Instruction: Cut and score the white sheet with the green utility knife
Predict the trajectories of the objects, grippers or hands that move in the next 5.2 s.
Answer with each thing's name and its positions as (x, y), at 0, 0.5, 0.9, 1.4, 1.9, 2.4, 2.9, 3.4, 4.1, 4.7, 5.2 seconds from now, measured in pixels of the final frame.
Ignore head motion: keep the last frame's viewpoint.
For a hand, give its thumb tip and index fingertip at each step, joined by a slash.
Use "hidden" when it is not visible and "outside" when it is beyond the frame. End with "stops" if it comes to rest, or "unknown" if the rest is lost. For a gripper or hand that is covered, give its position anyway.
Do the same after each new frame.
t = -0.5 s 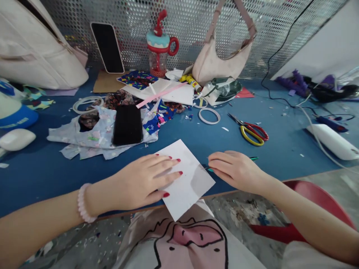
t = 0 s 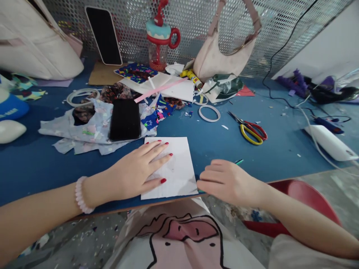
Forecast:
green utility knife: (222, 175) (208, 158) (208, 156) (204, 160) (210, 159) (214, 158) (222, 166) (219, 167) (226, 169) (240, 173) (226, 201)
left hand: (163, 179)/(171, 157) (161, 178)/(173, 163) (158, 179)/(173, 164) (156, 179)/(172, 165) (155, 180)/(171, 165) unknown
right hand: (203, 185)/(200, 189) (195, 172)/(193, 176) (192, 172)/(193, 176) (189, 175)/(189, 179) (191, 176)/(191, 179) (198, 173)/(196, 177) (205, 173)/(203, 179) (202, 175)/(199, 180) (206, 175)/(202, 179) (225, 174)/(219, 177) (204, 197)/(198, 184)

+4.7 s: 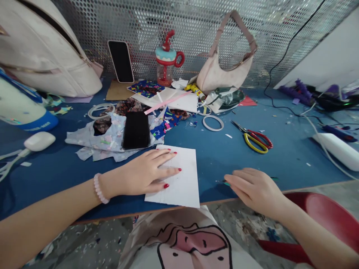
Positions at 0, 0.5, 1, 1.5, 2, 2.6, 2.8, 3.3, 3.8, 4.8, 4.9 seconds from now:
white sheet: (174, 176) (180, 178) (188, 165) (186, 145) (186, 145) (186, 151) (177, 172) (182, 179) (184, 179) (169, 145) (173, 141)
green utility knife: (246, 180) (233, 208) (251, 192) (240, 128) (237, 136) (229, 135) (208, 146) (203, 155) (202, 152) (229, 139) (228, 139)
left hand: (166, 186)/(180, 172) (169, 177)/(175, 154) (166, 155)/(167, 142) (162, 149)/(165, 137) (163, 151)/(165, 137) (163, 155)/(168, 151) (159, 149)/(170, 154) (170, 192)/(183, 169) (168, 213)/(185, 176) (130, 130)/(150, 131) (130, 126)/(148, 128)
right hand: (231, 181)/(225, 184) (211, 203)/(204, 191) (224, 182)/(220, 169) (216, 131)/(208, 122) (217, 133)/(208, 121) (209, 133)/(207, 118) (198, 150)/(194, 145) (196, 156)/(194, 150) (198, 154)/(195, 151) (212, 137)/(207, 138) (209, 141)/(206, 138)

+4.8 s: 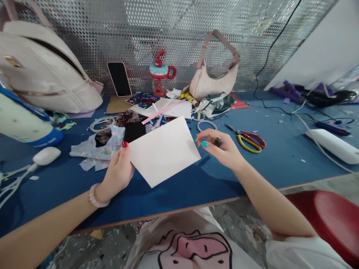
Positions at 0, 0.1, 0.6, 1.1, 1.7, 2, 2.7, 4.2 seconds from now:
white sheet: (164, 151) (167, 147) (165, 146) (168, 150) (171, 150) (168, 159) (182, 184) (183, 194)
green utility knife: (217, 142) (216, 143) (214, 150) (214, 149) (218, 149) (216, 141) (204, 149) (218, 166)
left hand: (127, 140)/(147, 140) (127, 137)/(145, 137) (128, 137)/(143, 136) (132, 137)/(147, 137) (149, 147)/(156, 143) (154, 167)/(159, 156) (165, 227)/(181, 191) (174, 202)/(183, 175)
right hand: (201, 141)/(198, 142) (199, 145)/(197, 142) (196, 150)/(204, 154) (196, 153)/(203, 154) (198, 151)/(207, 155) (211, 141)/(204, 135) (198, 149)/(193, 150) (198, 164)/(198, 167)

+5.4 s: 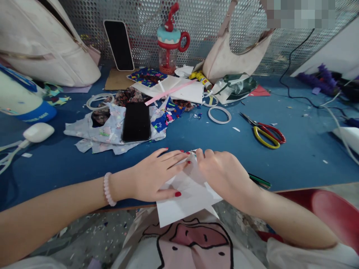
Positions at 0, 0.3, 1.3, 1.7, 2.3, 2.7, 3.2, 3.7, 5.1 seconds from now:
white sheet: (186, 188) (186, 189) (186, 188) (186, 188) (187, 187) (187, 187) (182, 184) (188, 169) (193, 163)
green utility knife: (233, 168) (231, 169) (234, 171) (237, 170) (243, 162) (249, 163) (235, 164) (233, 161) (246, 188)
left hand: (179, 193)/(189, 163) (179, 193)/(188, 163) (180, 193)/(189, 165) (180, 194)/(190, 164) (178, 193)/(189, 165) (178, 193)/(189, 165) (171, 183)/(190, 183) (192, 183)/(193, 158) (190, 197)/(202, 166)
right hand: (212, 160)/(204, 162) (209, 159)/(204, 163) (214, 163)/(204, 161) (217, 163)/(204, 158) (221, 161)/(210, 159) (230, 161)/(216, 159) (230, 164)/(225, 163) (228, 163)/(221, 165) (210, 192)/(206, 191)

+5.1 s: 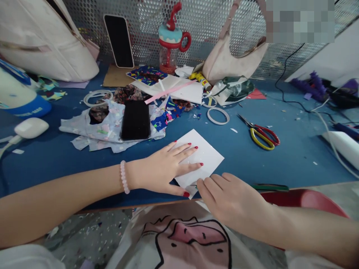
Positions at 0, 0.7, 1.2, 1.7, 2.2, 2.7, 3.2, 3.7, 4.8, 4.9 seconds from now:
white sheet: (192, 162) (192, 163) (193, 162) (194, 158) (193, 159) (193, 159) (194, 159) hidden (191, 149) (190, 148)
green utility knife: (244, 187) (262, 208) (277, 208) (240, 177) (234, 175) (234, 173) (234, 169) (240, 170) (243, 183) (243, 178)
right hand: (210, 191)/(205, 190) (219, 200)/(204, 185) (231, 200)/(216, 189) (206, 188)/(201, 184) (202, 187)/(200, 185) (201, 187)/(198, 183) (203, 185)/(201, 182) (209, 183)/(205, 179) (227, 183)/(225, 188) (226, 178)/(223, 182)

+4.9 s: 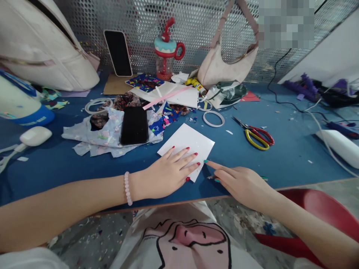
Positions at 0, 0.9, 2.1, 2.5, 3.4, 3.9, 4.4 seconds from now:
green utility knife: (238, 178) (235, 170) (235, 173) (235, 172) (218, 155) stops
left hand: (188, 179)/(199, 165) (188, 185)/(198, 174) (184, 174)/(187, 175) (182, 176)/(182, 178) (181, 172)/(187, 174) stops
right hand: (221, 178)/(219, 182) (219, 169)/(209, 167) (217, 170)/(214, 173) (217, 169)/(214, 173) (196, 170)/(197, 172) stops

